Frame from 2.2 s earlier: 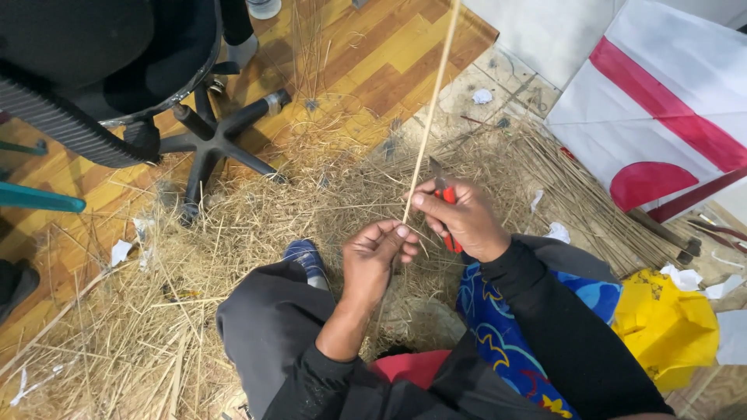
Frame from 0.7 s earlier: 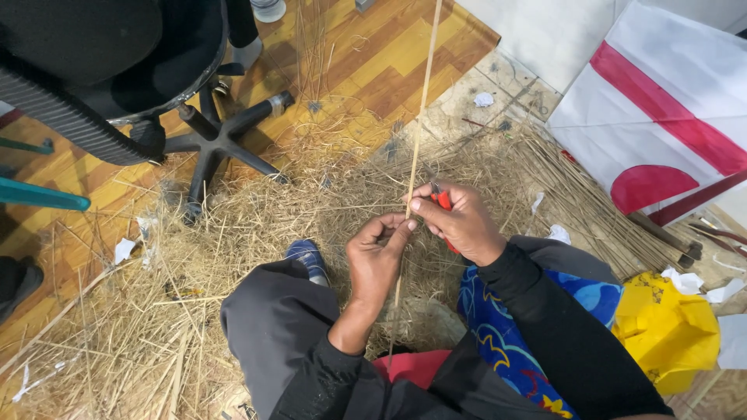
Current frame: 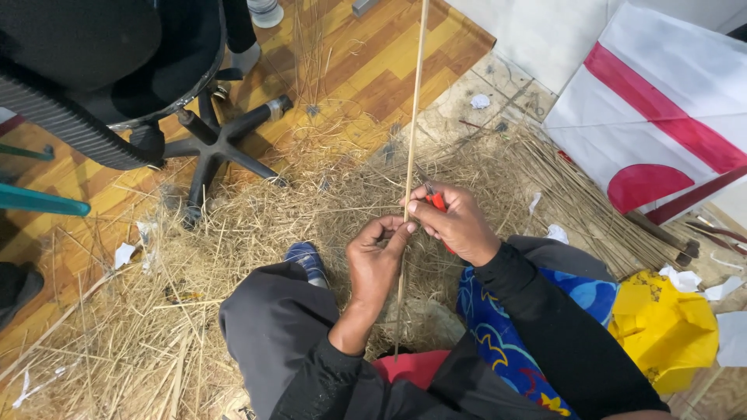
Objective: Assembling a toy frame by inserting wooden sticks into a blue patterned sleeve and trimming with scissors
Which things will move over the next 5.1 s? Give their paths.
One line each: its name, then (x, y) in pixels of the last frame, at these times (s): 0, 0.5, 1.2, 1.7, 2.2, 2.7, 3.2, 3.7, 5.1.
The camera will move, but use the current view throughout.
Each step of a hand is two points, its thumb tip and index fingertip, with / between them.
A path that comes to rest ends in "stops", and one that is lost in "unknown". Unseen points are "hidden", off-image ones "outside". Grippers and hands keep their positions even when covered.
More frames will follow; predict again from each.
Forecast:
long thin bamboo stick: (410, 173) (408, 176) (469, 242) (498, 288) (481, 287) (497, 290) (502, 293) (494, 294) (495, 305)
red utility knife: (440, 210) (441, 210) (522, 239) (530, 307) (550, 263) (530, 312) (528, 311) (522, 311) (525, 325)
left hand: (416, 226)/(410, 223) (405, 227)/(409, 225) (456, 257)/(459, 260) (491, 294)/(494, 298) (475, 291)/(479, 295) (491, 294)/(493, 300) (492, 302)/(493, 310) (486, 304)/(489, 309) (486, 319)/(486, 329)
right hand: (411, 206)/(410, 202) (407, 209)/(410, 203) (510, 240)/(512, 214) (523, 305)/(512, 290) (523, 261)/(536, 250) (520, 314)/(517, 293) (520, 310)/(515, 291) (509, 307)/(504, 293) (507, 324)/(502, 307)

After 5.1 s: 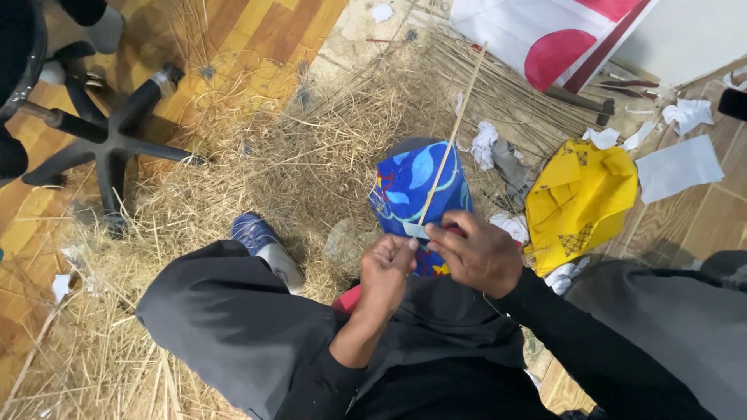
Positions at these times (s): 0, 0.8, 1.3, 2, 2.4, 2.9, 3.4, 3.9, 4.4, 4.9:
long thin bamboo stick: (419, 226) (403, 238) (413, 226) (395, 264) (384, 277) (377, 242) (390, 219) (405, 221) (405, 218) (394, 252)
red utility knife: (444, 238) (447, 233) (457, 209) (465, 188) (473, 156) (519, 153) (453, 236) (459, 217) (431, 226) (455, 196)
left hand: (414, 242)/(416, 252) (387, 277)/(393, 281) (408, 235)/(410, 243) (391, 279)/(394, 285) (378, 293)/(381, 300) (374, 252)/(380, 257) (390, 216)/(393, 223) (403, 221)/(406, 232) (399, 226)/(402, 236) (388, 264)/(391, 274)
right hand: (427, 242)/(420, 228) (425, 241)/(422, 227) (438, 211)/(437, 201) (450, 190)/(443, 180) (453, 154)/(455, 142) (513, 150)/(511, 141) (438, 239)/(444, 222) (449, 219)/(449, 203) (415, 230)/(414, 222) (438, 198)/(449, 200)

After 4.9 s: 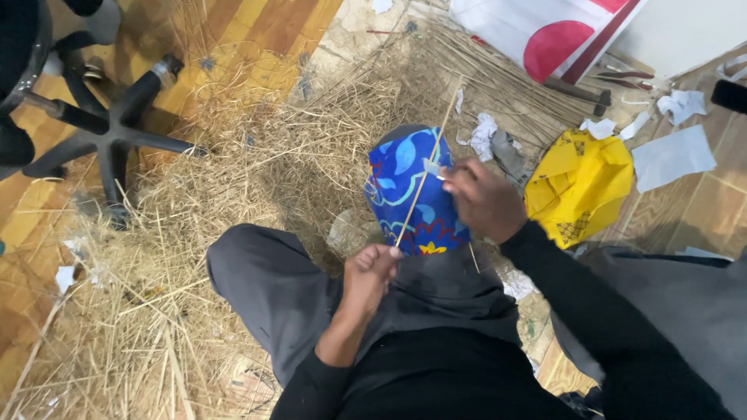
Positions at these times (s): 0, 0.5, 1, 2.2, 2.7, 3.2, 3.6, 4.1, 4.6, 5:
long thin bamboo stick: (399, 239) (411, 205) (401, 222) (398, 239) (391, 259) (400, 236) (387, 223) (420, 201) (414, 202) (414, 205)
red utility knife: (460, 182) (443, 204) (433, 218) (441, 206) (464, 170) (485, 114) (504, 152) (444, 221) (448, 203) (439, 216)
left hand: (394, 251)/(397, 260) (410, 212)/(413, 225) (395, 238)/(400, 243) (390, 264)/(393, 271) (384, 278)/(388, 284) (383, 281)/(387, 288) (376, 265)/(379, 267) (399, 261)/(399, 257) (402, 247)/(404, 248) (408, 223)/(414, 228)
right hand: (443, 184)/(454, 186) (431, 204)/(420, 198) (410, 225)/(421, 221) (421, 213)/(423, 208) (439, 171)/(432, 160) (470, 113)/(467, 109) (481, 150)/(476, 144) (418, 225)/(409, 215) (421, 204)/(419, 195) (427, 220)/(419, 213)

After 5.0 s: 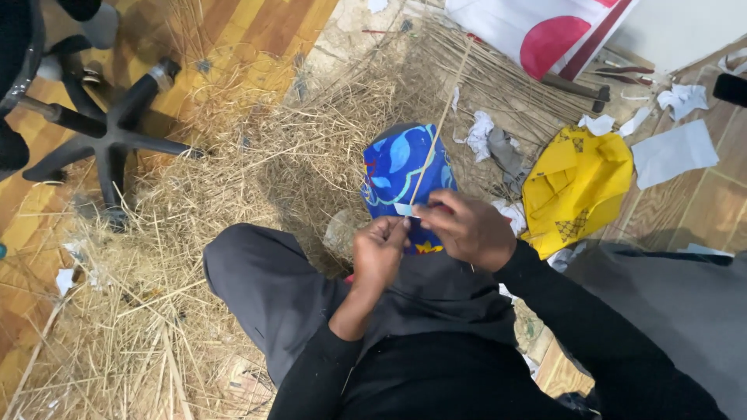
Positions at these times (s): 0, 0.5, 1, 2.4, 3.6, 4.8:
long thin bamboo stick: (411, 205) (402, 219) (399, 226) (403, 222) (398, 220) (399, 230)
red utility knife: (435, 216) (449, 188) (450, 203) (450, 203) (443, 187) (490, 101)
left hand: (405, 223)/(411, 228) (396, 239)/(401, 244) (393, 247)/(398, 252) (393, 242)/(400, 247) (388, 251)/(393, 255) (383, 270)/(389, 277)
right hand: (423, 220)/(415, 213) (441, 192)/(441, 194) (440, 205)/(434, 209) (434, 208)/(428, 206) (432, 189)/(423, 188) (485, 99)/(477, 94)

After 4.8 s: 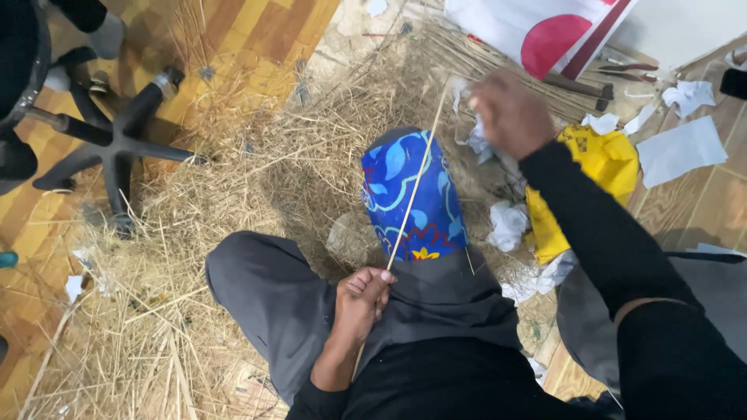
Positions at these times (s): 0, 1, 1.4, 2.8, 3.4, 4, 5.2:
red utility knife: (490, 103) (438, 236) (455, 184) (443, 227) (439, 205) (436, 217) (470, 116)
left hand: (385, 274)/(391, 281) (397, 252)/(400, 259) (397, 259)/(399, 268) (392, 248)/(400, 254) (397, 246)/(402, 253) (393, 243)/(400, 248) (391, 255)/(395, 253)
right hand: (484, 101)/(476, 96) (425, 238)/(422, 237) (443, 186)/(442, 180) (423, 231)/(418, 227) (438, 212)/(426, 192) (427, 224)/(413, 216) (463, 118)/(461, 110)

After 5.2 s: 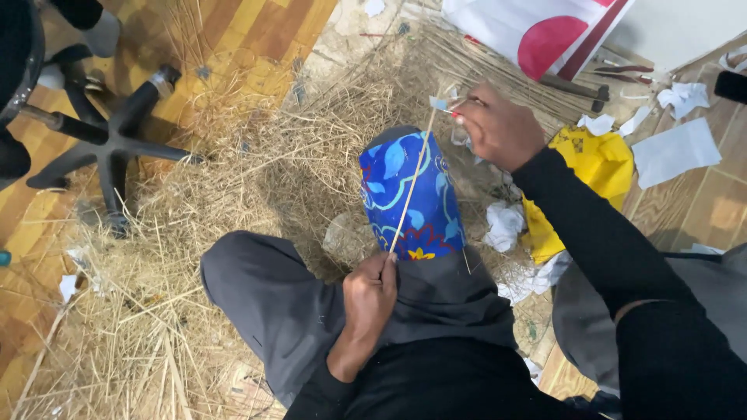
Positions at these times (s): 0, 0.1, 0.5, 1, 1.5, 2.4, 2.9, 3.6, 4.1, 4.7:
long thin bamboo stick: (399, 231) (399, 229) (403, 222) (417, 221) (416, 227) (401, 232) (398, 230) (400, 230) (401, 235) (399, 241)
red utility knife: (469, 118) (468, 115) (491, 148) (457, 207) (462, 194) (439, 227) (436, 225) (446, 212) (444, 222) (450, 208)
left hand: (390, 255)/(393, 253) (390, 254)/(393, 253) (389, 256)/(397, 264) (397, 264)/(405, 270) (402, 270)/(406, 270) (389, 259)/(398, 266) (387, 257)/(394, 265) (390, 260)/(397, 267) (387, 270)/(395, 278) (387, 277)/(395, 285)
right hand: (462, 119)/(460, 112) (462, 112)/(457, 107) (478, 133)/(471, 127) (425, 200)/(426, 199) (440, 185)/(430, 190) (429, 229)/(425, 230) (423, 231)/(415, 226) (438, 212)/(425, 212) (447, 231)/(430, 224) (445, 203)/(431, 206)

